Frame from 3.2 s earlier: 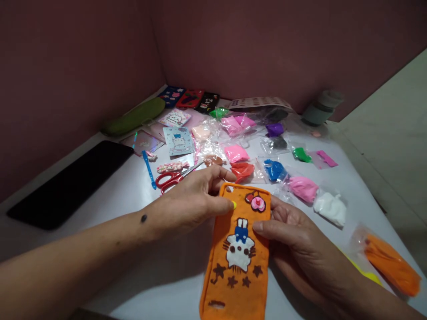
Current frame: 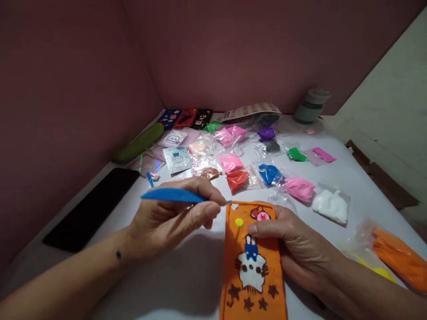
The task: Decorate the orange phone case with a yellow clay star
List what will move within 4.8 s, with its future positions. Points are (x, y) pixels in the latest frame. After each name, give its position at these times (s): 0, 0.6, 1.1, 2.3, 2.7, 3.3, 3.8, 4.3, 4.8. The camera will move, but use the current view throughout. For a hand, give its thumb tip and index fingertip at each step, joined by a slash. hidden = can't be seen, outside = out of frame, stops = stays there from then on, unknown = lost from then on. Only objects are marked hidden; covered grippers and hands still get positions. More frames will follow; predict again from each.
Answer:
orange phone case with clay decorations: (252, 266) (253, 255) (253, 253) stops
blue plastic sculpting knife: (183, 196) (202, 251) (204, 246) (209, 245) (210, 244) stops
left hand: (219, 207)/(225, 211) (225, 241)/(240, 241) (223, 237)/(240, 239) (228, 238)/(242, 243) (226, 238)/(243, 242) (228, 237)/(243, 243) (225, 233)/(242, 238) (227, 234)/(243, 239) (227, 235)/(243, 242)

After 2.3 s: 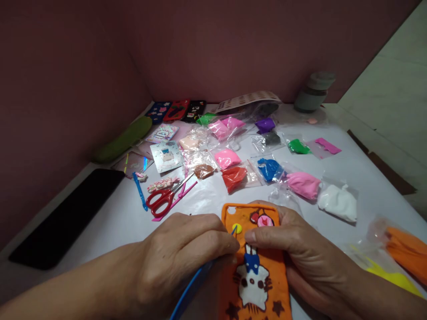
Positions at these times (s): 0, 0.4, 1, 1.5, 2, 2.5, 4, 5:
left hand: (223, 258)/(241, 259) (220, 258)/(242, 258) (222, 259)/(242, 258) (218, 252)/(240, 252) (221, 253)/(241, 254) (221, 255)/(242, 257) (221, 253)/(243, 255) (213, 255)/(242, 253)
right hand: (244, 240)/(236, 218) (246, 239)/(238, 215) (246, 240)/(235, 211) (246, 243)/(236, 213) (243, 240)/(232, 212) (244, 240)/(233, 211) (251, 248)/(241, 213) (254, 250)/(243, 214)

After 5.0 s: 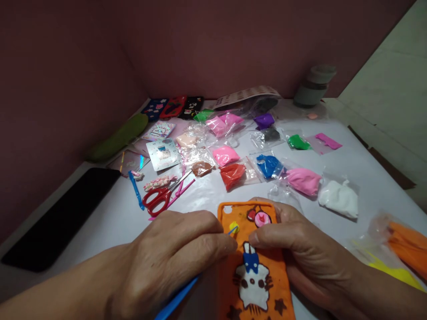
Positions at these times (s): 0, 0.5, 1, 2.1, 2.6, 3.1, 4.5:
blue plastic sculpting knife: (187, 288) (190, 288) (191, 287) (190, 288) (191, 287) (178, 277) (190, 280)
right hand: (253, 250)/(242, 213) (251, 252)/(244, 216) (255, 255)/(244, 215) (251, 252)/(249, 221) (253, 254)/(247, 217) (249, 249)/(241, 217) (257, 256)/(237, 209)

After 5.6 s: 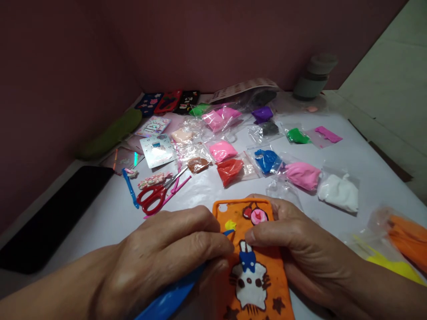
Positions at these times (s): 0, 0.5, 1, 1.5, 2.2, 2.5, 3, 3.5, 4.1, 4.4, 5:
blue plastic sculpting knife: (185, 284) (186, 284) (164, 270) (174, 262) (174, 271) (173, 273) (172, 272) (172, 274) stops
left hand: (210, 257)/(233, 258) (209, 258)/(234, 262) (202, 254)/(226, 257) (205, 248)/(229, 250) (204, 256)/(233, 252) (203, 257)/(230, 255) (204, 257)/(230, 254) (203, 256)/(229, 256) (201, 255)/(231, 253) (205, 257)/(229, 258) (206, 255)/(234, 256)
right hand: (250, 252)/(235, 207) (249, 252)/(235, 207) (247, 251)/(232, 203) (250, 251)/(231, 206) (247, 250)/(235, 207) (249, 253)/(236, 208) (245, 249)/(236, 208) (248, 251)/(235, 206) (245, 248)/(231, 203) (243, 245)/(230, 204) (244, 245)/(229, 204)

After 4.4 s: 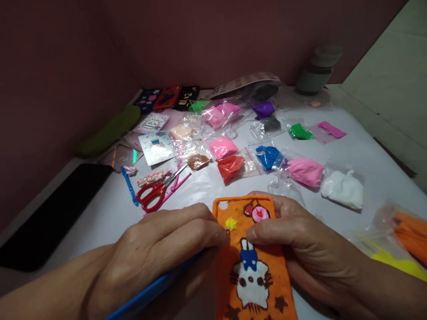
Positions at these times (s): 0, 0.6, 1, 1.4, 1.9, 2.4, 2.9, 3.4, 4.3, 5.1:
blue plastic sculpting knife: (171, 276) (172, 277) (174, 277) (171, 275) (171, 274) (171, 273) (173, 273) (163, 263) (171, 262) (174, 254)
left hand: (205, 255)/(230, 257) (207, 254)/(236, 255) (207, 254)/(232, 257) (207, 255)/(234, 252) (207, 252)/(232, 255) (207, 253)/(230, 256) (208, 252)/(231, 255) (206, 244)/(227, 245) (202, 245)/(233, 248) (217, 242)/(225, 243)
right hand: (245, 244)/(231, 202) (246, 244)/(230, 201) (245, 242)/(230, 201) (247, 245)/(229, 200) (248, 247)/(231, 201) (251, 250)/(232, 200) stops

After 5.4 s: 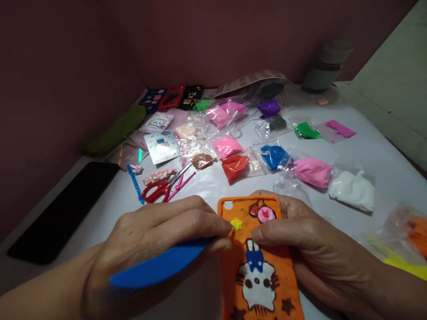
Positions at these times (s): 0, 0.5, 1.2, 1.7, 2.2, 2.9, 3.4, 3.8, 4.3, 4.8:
blue plastic sculpting knife: (177, 258) (179, 254) (180, 248) (179, 249) (176, 259) (176, 257) (173, 254) (177, 251) (175, 255) (171, 254)
left hand: (226, 244)/(231, 241) (218, 241)/(231, 241) (210, 238)/(226, 240) (207, 236)/(229, 236) (218, 238)/(227, 237) (217, 241)/(224, 240) (208, 240)/(228, 242) (207, 238)/(226, 245) (208, 239)/(224, 248) (212, 236)/(227, 242)

